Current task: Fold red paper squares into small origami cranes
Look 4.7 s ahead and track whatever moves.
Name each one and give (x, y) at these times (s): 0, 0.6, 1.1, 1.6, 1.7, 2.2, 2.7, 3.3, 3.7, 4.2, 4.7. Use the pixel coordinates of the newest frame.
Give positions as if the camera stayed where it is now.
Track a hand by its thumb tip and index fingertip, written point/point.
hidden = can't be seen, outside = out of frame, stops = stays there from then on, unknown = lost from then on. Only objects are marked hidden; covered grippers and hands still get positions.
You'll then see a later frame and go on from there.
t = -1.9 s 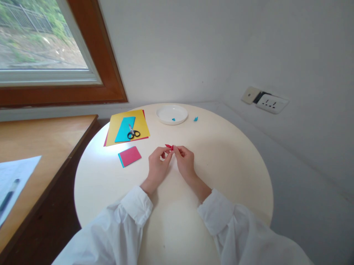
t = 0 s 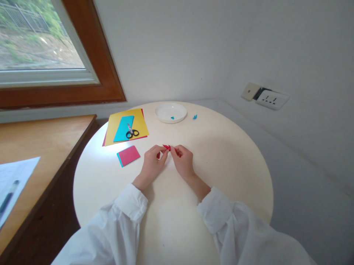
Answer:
right hand: (172, 147)/(171, 154) (172, 147)/(171, 154) (171, 148)/(170, 155) (171, 147)/(170, 155) (171, 147)/(170, 155) (170, 148)/(170, 155) (170, 148)/(170, 155) (178, 143)/(173, 153) (171, 149)/(168, 147) stops

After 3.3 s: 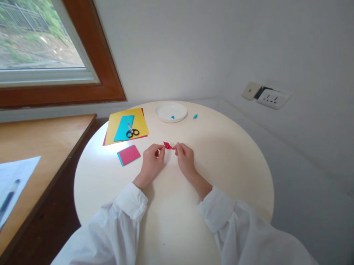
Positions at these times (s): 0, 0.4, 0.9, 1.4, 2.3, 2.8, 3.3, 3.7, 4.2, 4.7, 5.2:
small red origami crane: (168, 146) (165, 145) (168, 147) (168, 146) (167, 147) (169, 150) (167, 148) (168, 152) (165, 149) (168, 149) (200, 127)
right hand: (178, 143)/(173, 152) (171, 148)/(168, 146) (169, 149)/(168, 147) (169, 148)/(168, 147) (169, 149)/(168, 149) (171, 149)/(171, 150) (173, 145)/(173, 155) (168, 152)/(169, 157) (168, 152)/(167, 156) (170, 150)/(170, 155) (203, 128)/(201, 133)

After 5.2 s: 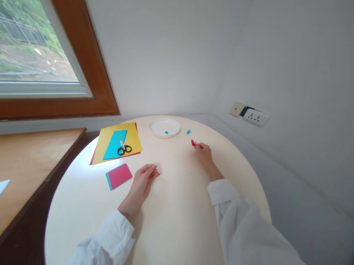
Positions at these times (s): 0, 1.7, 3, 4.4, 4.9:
small red origami crane: (194, 144) hidden (190, 134) stops

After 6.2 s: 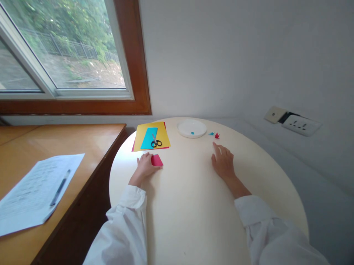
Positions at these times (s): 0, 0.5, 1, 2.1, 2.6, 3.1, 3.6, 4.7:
red paper square: (155, 160) (156, 158) (152, 155) (176, 165) (183, 168) (189, 166) (190, 168) (192, 169)
left hand: (161, 167)/(155, 157) (161, 162)/(156, 155) (157, 155)/(152, 150) (174, 165)/(175, 150) (179, 171)/(178, 156) (178, 173)/(181, 158) (184, 172)/(185, 167) (182, 173)/(187, 169)
right hand: (214, 154)/(214, 143) (213, 158)/(211, 147) (212, 158)/(210, 148) (182, 166)/(182, 157) (192, 167)/(189, 163) (200, 168)/(194, 164) (200, 168)/(194, 166) (203, 172)/(196, 164)

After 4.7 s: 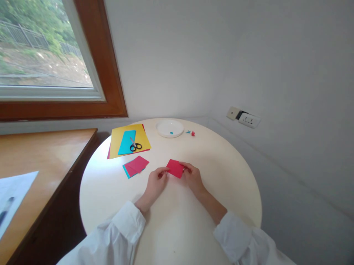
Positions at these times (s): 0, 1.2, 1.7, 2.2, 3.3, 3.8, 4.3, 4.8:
red paper square: (175, 169) (176, 161) (177, 162) (177, 163) (186, 174) stops
left hand: (166, 174)/(170, 169) (173, 164)/(171, 164) (173, 167)/(174, 166) (170, 170)/(172, 169) (179, 189)/(185, 185) (180, 190)/(185, 189) stops
right hand: (185, 170)/(178, 163) (183, 165)/(179, 162) (184, 164)/(181, 165) (184, 163)/(182, 165) (183, 169)/(184, 171) stops

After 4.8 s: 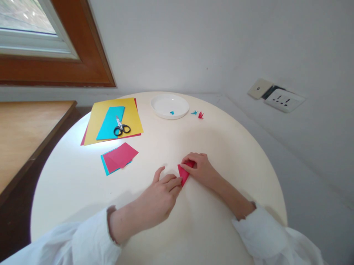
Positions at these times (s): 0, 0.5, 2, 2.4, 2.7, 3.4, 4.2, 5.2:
left hand: (174, 194)/(184, 191) (172, 193)/(186, 189) (172, 193)/(188, 181) (170, 196)/(186, 183) (170, 196)/(186, 184) (171, 196)/(187, 187) (179, 197)/(188, 180) (183, 200)/(189, 180)

